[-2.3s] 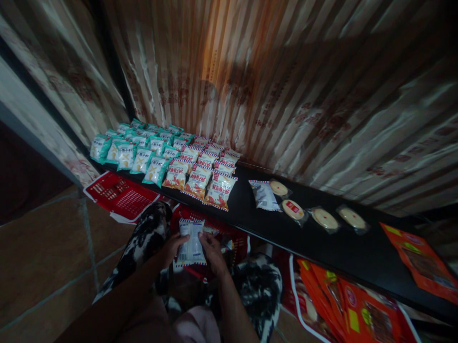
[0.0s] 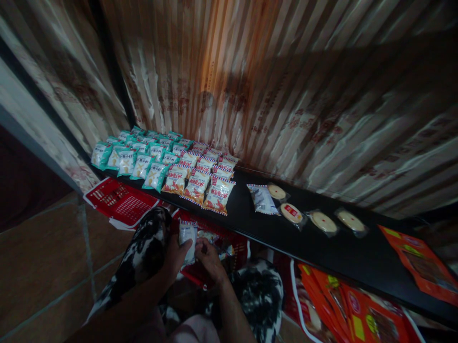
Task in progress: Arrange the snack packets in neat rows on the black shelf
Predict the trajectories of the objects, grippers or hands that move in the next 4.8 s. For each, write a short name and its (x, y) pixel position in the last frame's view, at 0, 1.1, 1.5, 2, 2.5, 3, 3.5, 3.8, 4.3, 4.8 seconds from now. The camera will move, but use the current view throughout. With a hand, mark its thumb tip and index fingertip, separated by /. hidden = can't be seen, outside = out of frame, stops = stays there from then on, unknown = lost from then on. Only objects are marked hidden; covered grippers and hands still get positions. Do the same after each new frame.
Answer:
white and orange snack packet with striped edges: (188, 242) (198, 245) (198, 244) (198, 247) (200, 242) (216, 228) (242, 215) (246, 205) (246, 194) (254, 194)
left hand: (190, 240)/(184, 237) (191, 240)/(190, 239) (192, 242)/(188, 236) (196, 241)/(194, 239) (202, 235)/(194, 230) (218, 227)/(207, 215) (239, 218)/(231, 208) (245, 208)/(237, 199) (246, 198)/(238, 188) (254, 196)/(246, 188)

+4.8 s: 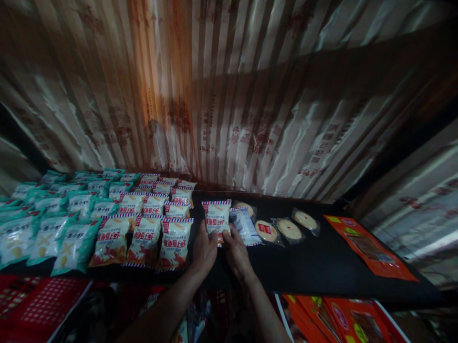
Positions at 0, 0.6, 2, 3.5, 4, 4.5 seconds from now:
white and orange snack packet with striped edges: (217, 220) (214, 209) (207, 193) (203, 195) stops
left hand: (213, 231)/(204, 220) (208, 218)/(200, 209) (207, 203)/(202, 200) unknown
right hand: (225, 229)/(223, 222) (217, 217)/(218, 213) (211, 202)/(213, 197) unknown

